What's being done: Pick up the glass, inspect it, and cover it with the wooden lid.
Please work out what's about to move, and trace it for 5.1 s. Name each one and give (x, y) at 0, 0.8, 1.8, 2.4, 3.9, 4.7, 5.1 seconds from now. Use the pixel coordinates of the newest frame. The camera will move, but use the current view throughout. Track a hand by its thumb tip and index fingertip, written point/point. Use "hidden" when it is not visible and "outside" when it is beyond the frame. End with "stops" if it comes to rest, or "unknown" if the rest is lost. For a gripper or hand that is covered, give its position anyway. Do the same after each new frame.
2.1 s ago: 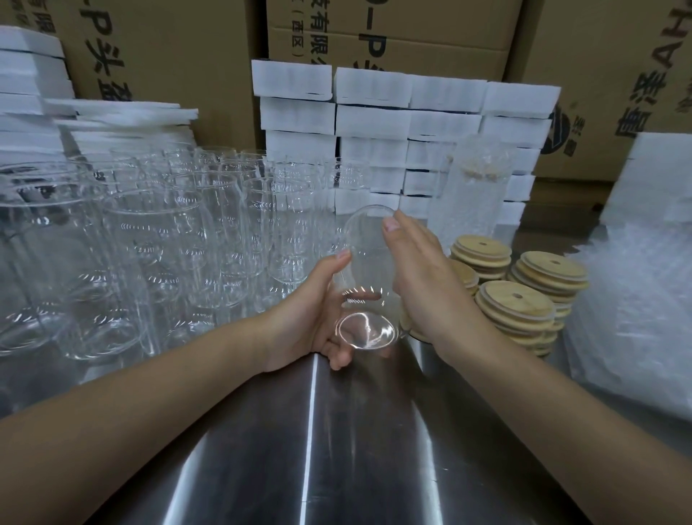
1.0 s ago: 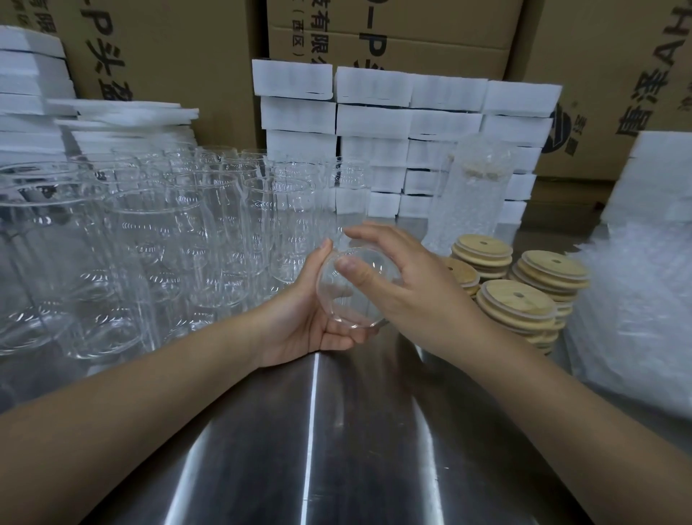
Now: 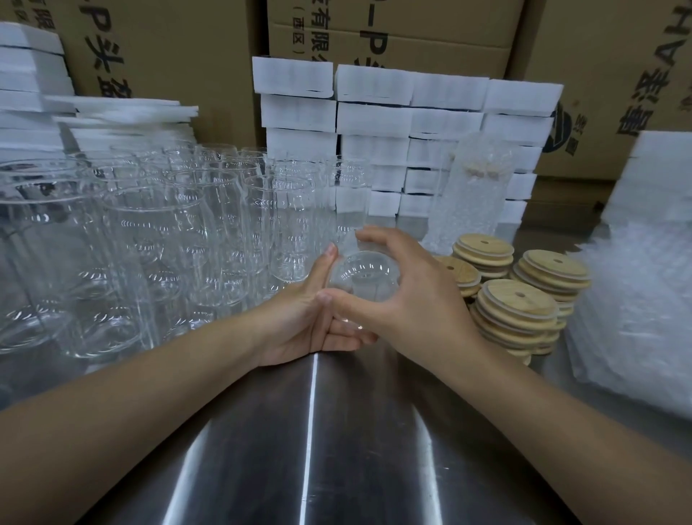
clear glass tumbler: (364, 281) (363, 283) (392, 240) (413, 226) (413, 225) (423, 221) (433, 220)
left hand: (337, 243)/(390, 299) (337, 244)/(384, 308) (353, 249)/(382, 243) (415, 338)/(377, 206) (390, 316)/(378, 258) (359, 240)/(410, 261) (422, 354)/(374, 243)
right hand: (319, 298)/(346, 228) (347, 248)/(344, 237) (358, 253)/(419, 180) (387, 214)/(471, 164) (412, 216)/(466, 161) (411, 204)/(443, 175) (418, 208)/(472, 171)

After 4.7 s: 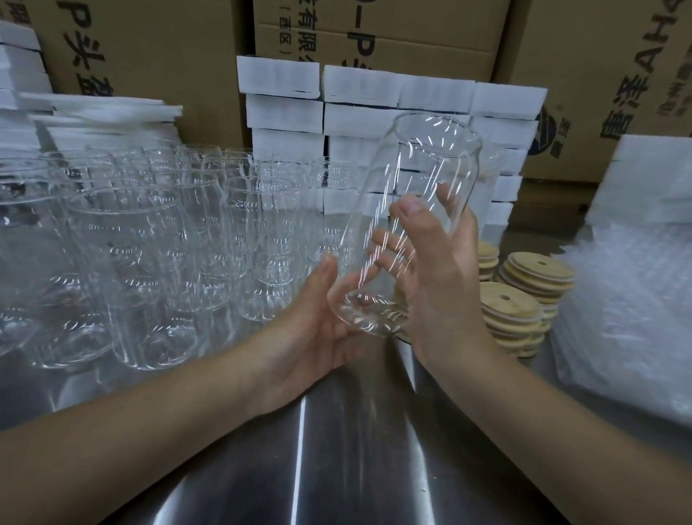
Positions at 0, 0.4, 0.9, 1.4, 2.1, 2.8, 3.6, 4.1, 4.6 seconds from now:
clear glass tumbler: (407, 224) (416, 223) (414, 224) (412, 230) (349, 268) (346, 268) (367, 281) (365, 282) (361, 284)
round wooden lid: hidden hidden hidden hidden hidden (421, 249) (390, 201) (386, 204) (380, 209)
left hand: (339, 244)/(394, 265) (404, 362)/(357, 246) (386, 331)/(368, 261) (360, 299)/(404, 292) (376, 322)/(338, 257) (373, 324)/(334, 253) (381, 346)/(350, 257) (383, 343)/(349, 256) (381, 345)/(353, 263)
right hand: (393, 206)/(427, 177) (400, 210)/(456, 173) (423, 194)/(437, 172) (458, 181)/(414, 185) (398, 229)/(423, 212) (374, 251)/(415, 205) (390, 202)/(390, 182) (386, 192)/(383, 194) (372, 199)/(373, 193)

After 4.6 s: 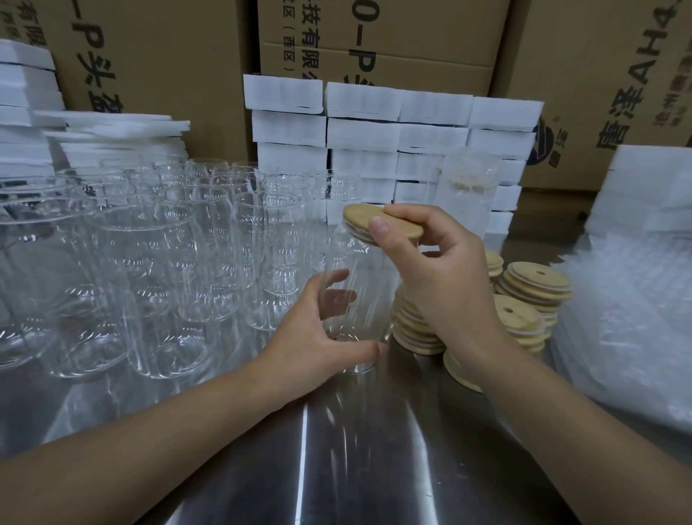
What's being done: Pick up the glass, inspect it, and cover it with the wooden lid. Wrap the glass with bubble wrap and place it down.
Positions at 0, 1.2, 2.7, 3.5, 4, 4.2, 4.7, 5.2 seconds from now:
clear glass tumbler: (365, 294) (371, 296) (365, 276) (361, 275) (329, 247) (307, 232) (310, 229) (300, 223)
round wooden lid: (383, 223) (388, 226) (372, 198) (367, 190) (319, 161) (284, 133) (290, 130) (277, 125)
bubble wrap bag: hidden hidden (462, 284) (432, 282) (407, 274) (357, 278) (348, 305) (345, 320)
bubble wrap bag: hidden hidden (507, 287) (498, 274) (511, 281) stops
left hand: (385, 354)/(357, 274) (387, 356)/(362, 275) (392, 346)/(358, 251) (390, 340)/(354, 249) (377, 316)/(327, 226) (360, 293)/(308, 209) (356, 291)/(311, 209) (351, 282)/(304, 205)
right hand: (375, 215)/(376, 208) (593, 270)/(592, 256) (503, 324)/(467, 279) (455, 309)/(455, 304) (402, 227)/(396, 223) (363, 300)/(354, 284) (316, 333)/(325, 341) (331, 308)/(337, 309)

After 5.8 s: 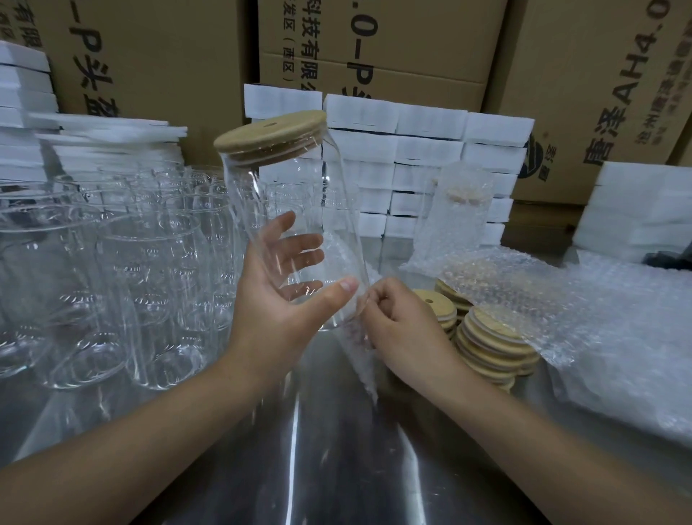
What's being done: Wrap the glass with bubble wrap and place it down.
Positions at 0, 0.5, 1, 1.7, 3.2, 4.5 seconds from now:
clear glass tumbler: (296, 231) (299, 232) (324, 239) (425, 232) (420, 237) (417, 233)
round wooden lid: (270, 132) (273, 134) (319, 143) (481, 155) (491, 171) (486, 161)
bubble wrap bag: (351, 314) (371, 308) (357, 320) (350, 329) (375, 304) (375, 301)
left hand: (351, 285)/(301, 214) (351, 288)/(303, 216) (367, 301)/(313, 212) (372, 350)/(335, 251) (368, 323)/(352, 295) (341, 297)/(352, 242)
right hand: (356, 295)/(364, 308) (377, 288)/(355, 269) (381, 254)/(371, 225) (375, 251)/(429, 204) (412, 239)/(392, 227) (380, 242)/(395, 225)

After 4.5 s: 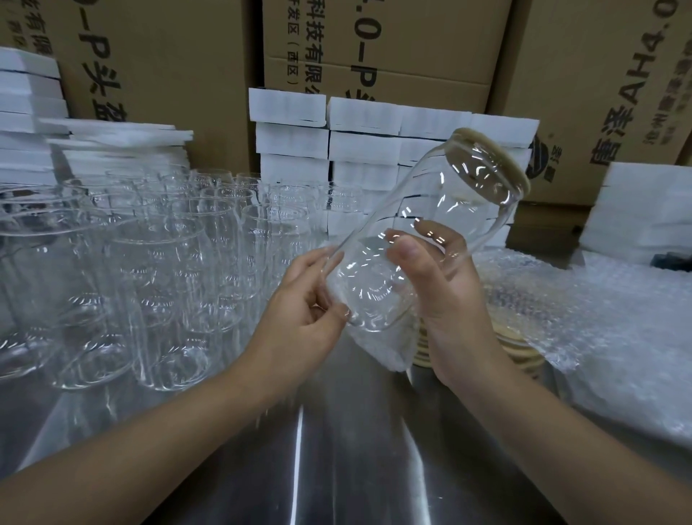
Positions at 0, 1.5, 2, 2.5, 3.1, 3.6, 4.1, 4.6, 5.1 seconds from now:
clear glass tumbler: (419, 236) (397, 250) (345, 264) (402, 218) (375, 242) (358, 272) (355, 294) (349, 299) (351, 299)
round wooden lid: (489, 163) (436, 167) (337, 188) (432, 121) (379, 143) (358, 188) (353, 222) (337, 239) (348, 232)
bubble wrap bag: (378, 303) (367, 302) (352, 313) (378, 283) (377, 297) (365, 304) (362, 313) (354, 294) (354, 289)
left hand: (344, 300)/(355, 245) (399, 345)/(342, 222) (376, 307)/(323, 224) (398, 337)/(343, 214) (408, 356)/(370, 260) (397, 338)/(366, 249) (390, 328)/(347, 251) (386, 309)/(319, 223) (377, 281)/(324, 214)
right hand: (383, 245)/(398, 228) (354, 289)/(398, 207) (334, 351)/(372, 197) (385, 277)/(401, 199) (366, 295)/(384, 206) (354, 308)/(364, 224) (358, 311)/(370, 212) (359, 339)/(369, 207) (331, 332)/(337, 250)

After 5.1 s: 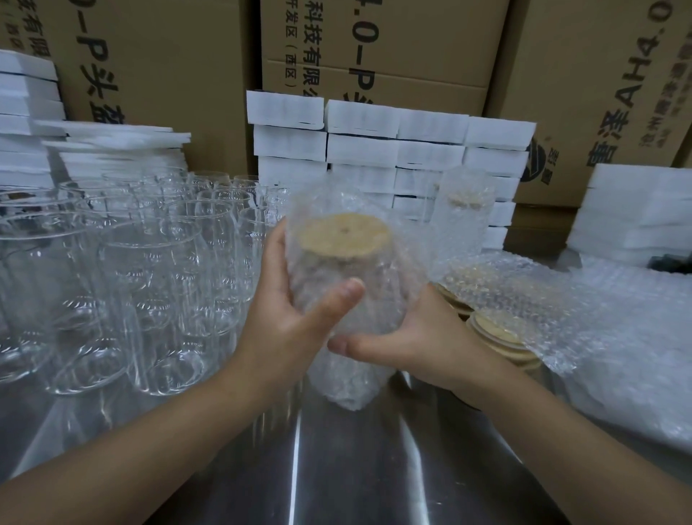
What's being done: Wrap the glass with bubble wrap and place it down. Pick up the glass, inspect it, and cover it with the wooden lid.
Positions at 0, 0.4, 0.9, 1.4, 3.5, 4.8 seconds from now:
clear glass tumbler: (348, 303) (386, 276) (371, 320) (370, 320) (433, 94) (390, 213)
round wooden lid: (345, 235) (398, 191) (364, 245) (371, 253) (448, 34) (394, 182)
bubble wrap bag: (351, 292) (396, 271) (373, 306) (372, 309) (431, 89) (391, 209)
left hand: (373, 284)/(321, 217) (360, 298)/(341, 244) (396, 348)/(358, 265) (381, 313)/(350, 263) (404, 364)/(388, 281) (377, 339)/(390, 312)
right hand: (328, 336)/(334, 254) (411, 258)/(354, 245) (420, 241)/(376, 229) (400, 264)/(420, 178) (412, 68)/(457, 23) (326, 106)/(337, 116)

